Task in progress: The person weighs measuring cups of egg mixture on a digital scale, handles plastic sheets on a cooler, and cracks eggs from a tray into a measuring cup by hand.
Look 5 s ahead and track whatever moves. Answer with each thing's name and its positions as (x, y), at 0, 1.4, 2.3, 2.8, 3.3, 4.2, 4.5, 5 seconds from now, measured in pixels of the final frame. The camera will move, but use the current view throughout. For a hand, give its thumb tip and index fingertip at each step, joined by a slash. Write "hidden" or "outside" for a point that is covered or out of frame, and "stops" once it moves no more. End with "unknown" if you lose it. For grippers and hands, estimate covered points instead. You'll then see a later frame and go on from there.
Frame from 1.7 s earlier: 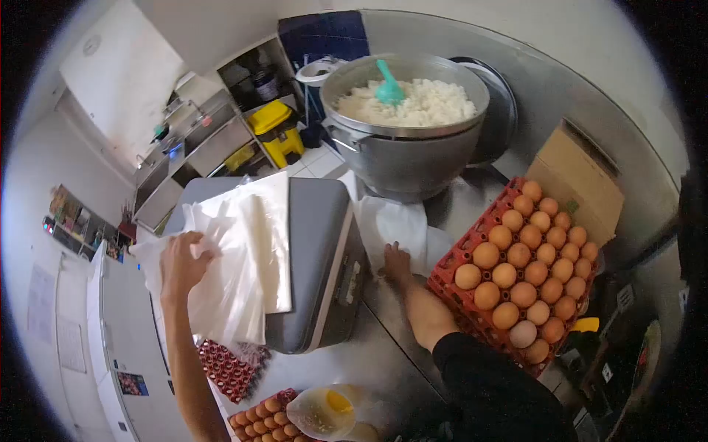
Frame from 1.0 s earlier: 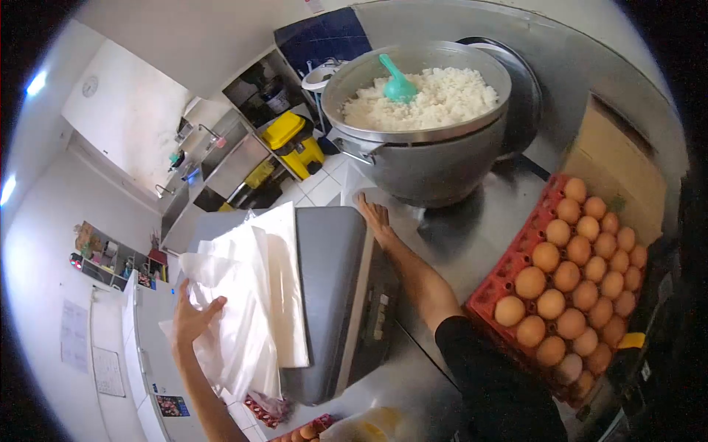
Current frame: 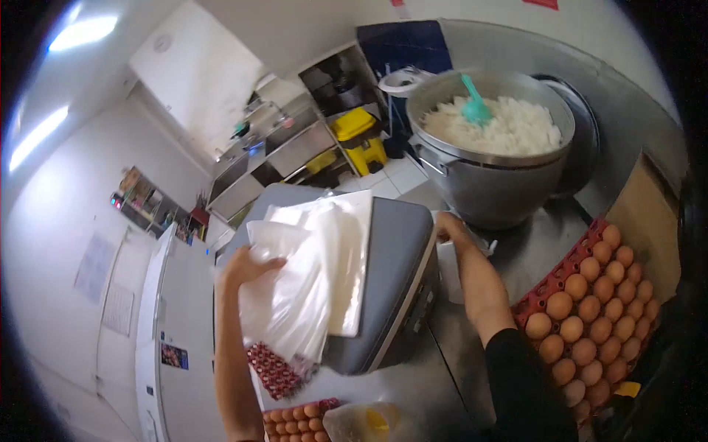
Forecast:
stack of white plastic sheets: (306, 271) (327, 275) (329, 297) (307, 310) stops
loose white plastic sheet: (456, 260) (348, 229) hidden hidden hidden hidden hidden hidden
brown egg: hidden hidden (438, 436) outside outside outside outside outside
left hand: (283, 262)/(250, 246) (308, 270)/(303, 246) (331, 338)/(321, 301) outside outside outside outside outside
right hand: (431, 234)/(437, 230) (350, 212)/(341, 201) (418, 416)/(422, 416) outside outside outside outside outside

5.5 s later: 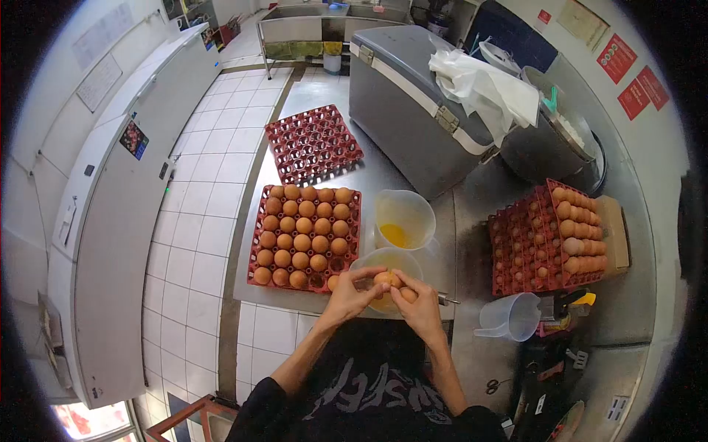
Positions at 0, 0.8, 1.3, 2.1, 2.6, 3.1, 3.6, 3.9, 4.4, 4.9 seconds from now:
brown egg: (408, 293) (416, 291) (421, 290) (392, 298) (387, 280) (397, 273) (402, 280) (408, 286) (411, 289) (419, 285)
brown egg: (386, 281) (386, 275) (391, 281) (338, 263) stops
brown egg: (319, 263) (319, 263) (319, 263) (318, 261) (318, 260) (367, 265) (385, 271) (386, 275) (390, 277) (399, 268)
left hand: (387, 284)/(385, 269) (381, 281)/(396, 263) (395, 286)/(397, 258) (341, 263)/(324, 244) (318, 265)/(327, 254) (379, 274)/(362, 258) (386, 275)/(376, 257) (388, 282)/(386, 259) (386, 284)/(389, 261) (384, 282)/(398, 260)
right hand: (393, 287)/(397, 269) (411, 282)/(401, 256) (400, 290)/(399, 260) (390, 272)/(380, 277) (384, 274)/(381, 265) (405, 265)/(391, 256) (409, 272)/(403, 261) (394, 285)/(397, 258) (394, 284)/(397, 264) (410, 280)/(413, 253)

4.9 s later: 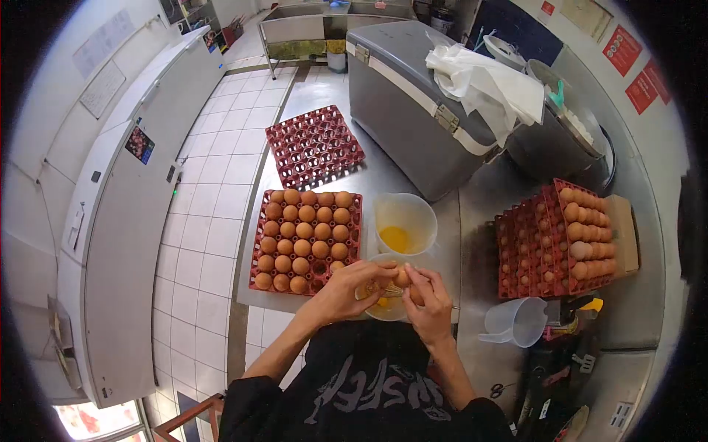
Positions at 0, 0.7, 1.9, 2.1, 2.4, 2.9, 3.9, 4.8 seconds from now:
brown egg: (415, 294) (408, 292) (388, 283) (394, 284) (403, 287) (410, 290) (400, 293) (406, 302)
brown egg: (395, 277) (381, 280) (325, 264) (318, 262) stops
brown egg: (299, 285) (299, 285) (340, 276) (366, 275) (383, 279) stops
left hand: (379, 291)/(393, 269) (384, 287)/(386, 263) (362, 280)/(336, 261) (378, 281)/(353, 266) (390, 285)/(372, 265) (392, 286)/(389, 266) (382, 289)/(386, 270) (380, 294)/(397, 272)
right hand: (407, 289)/(409, 262) (394, 284)/(399, 260) (398, 272)/(384, 265) (405, 274)/(390, 266) (412, 278)/(400, 268) (396, 289)/(398, 265) (389, 292)/(396, 267) (400, 297)/(402, 266)

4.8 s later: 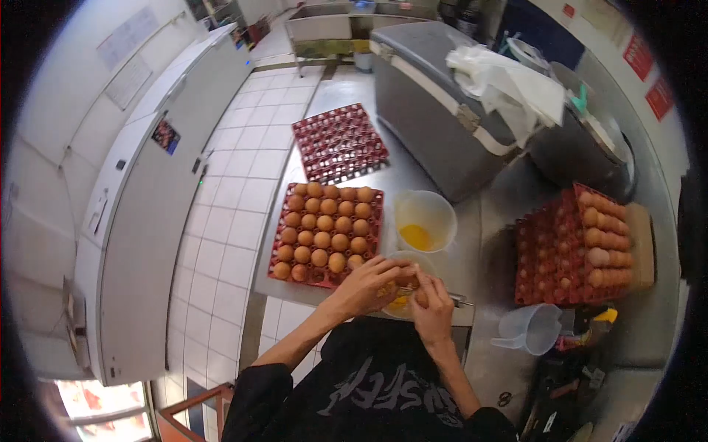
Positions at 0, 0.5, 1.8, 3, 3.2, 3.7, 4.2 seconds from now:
brown egg: (420, 298) (419, 291) (399, 277) (403, 289) (409, 304) (406, 291) (414, 290)
brown egg: (403, 276) (375, 281) (302, 280) hidden hidden (335, 259) (335, 259)
brown egg: (300, 273) (300, 273) (300, 273) (300, 273) (300, 273) (298, 256) (383, 278)
left hand: (395, 288)/(413, 267) (385, 296)/(378, 273) (283, 295)/(286, 295) (336, 240)/(327, 227) (336, 242)/(327, 229) (301, 262)/(299, 246) (393, 283)/(375, 267)
right hand: (414, 293)/(419, 262) (403, 286)/(406, 274) (390, 266)/(392, 265) (392, 282)/(395, 280) (398, 297)/(403, 292) (406, 283)/(403, 277) (421, 286)/(413, 273)

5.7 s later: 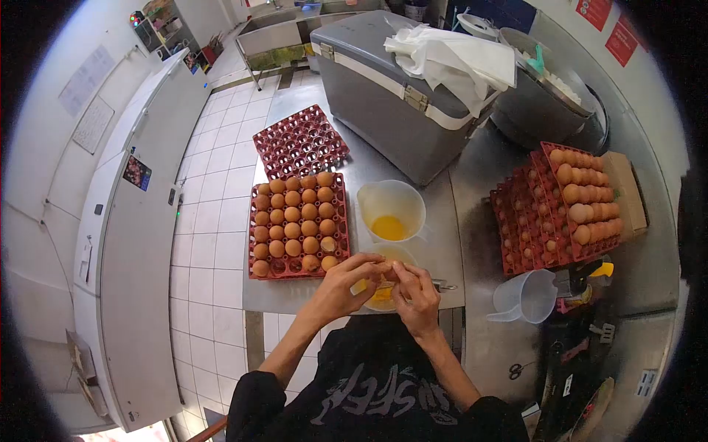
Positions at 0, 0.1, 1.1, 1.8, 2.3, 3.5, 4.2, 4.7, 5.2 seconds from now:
brown egg: (403, 292) (406, 289) (382, 289) (378, 287) (386, 279) (400, 284) (393, 282) (389, 281) (388, 285)
brown egg: (384, 269) (387, 273) (292, 262) stops
brown egg: (260, 267) (260, 267) (260, 267) (260, 266) (365, 275) (379, 277) (367, 273) (276, 264) (277, 266)
left hand: (375, 282)/(388, 262) (378, 285)/(383, 261) (301, 265)/(289, 251) (267, 269)/(253, 255) (364, 281)/(347, 262) (376, 286)/(374, 260) (369, 277)/(364, 260) (282, 264)/(267, 262) (261, 256)/(251, 249)
right hand: (398, 283)/(397, 260) (395, 283)/(397, 260) (372, 279)/(371, 275) (379, 274)/(369, 273) (390, 271)/(381, 261) (386, 284)/(387, 262) (377, 280)/(381, 265) (374, 275)/(374, 266) (374, 279)/(376, 273)

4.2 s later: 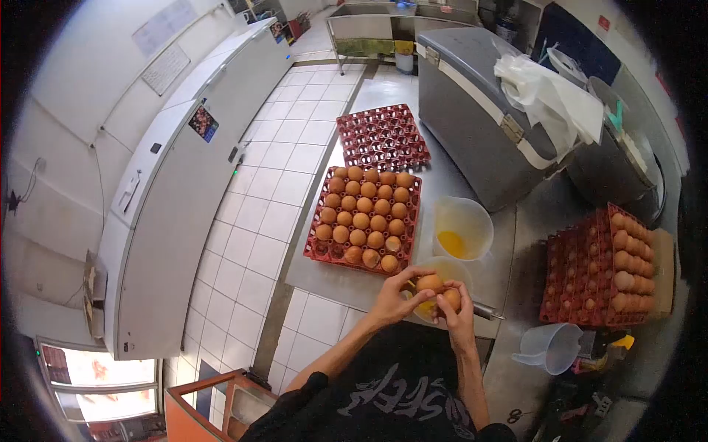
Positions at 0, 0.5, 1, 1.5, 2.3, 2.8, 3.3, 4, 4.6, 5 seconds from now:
brown egg: (450, 299) (446, 298) (444, 302) (441, 299) (456, 294) (458, 306) (461, 308) (439, 303) (435, 306) (432, 304)
brown egg: (429, 285) (337, 251) stops
brown egg: (323, 232) (323, 232) (323, 232) (313, 228) (430, 278) (439, 291) (446, 285) (316, 244) (322, 247) (327, 248)
left hand: (431, 289)/(430, 271) (343, 252)/(328, 246) (326, 239)/(318, 230) (319, 230)/(307, 215) (440, 293)/(432, 267) (437, 298)/(438, 275) (436, 297)/(448, 273) (327, 246)/(313, 228) (344, 237)/(332, 220) (346, 227)/(336, 213)
right hand: (437, 294)/(443, 280) (435, 289)/(437, 280) (433, 292)/(436, 287) (442, 287)/(441, 283) (462, 290)/(456, 278) (445, 302)/(452, 279) (451, 302)/(456, 280) (431, 291)/(428, 283) (441, 288)/(432, 291) (439, 290)/(429, 287)

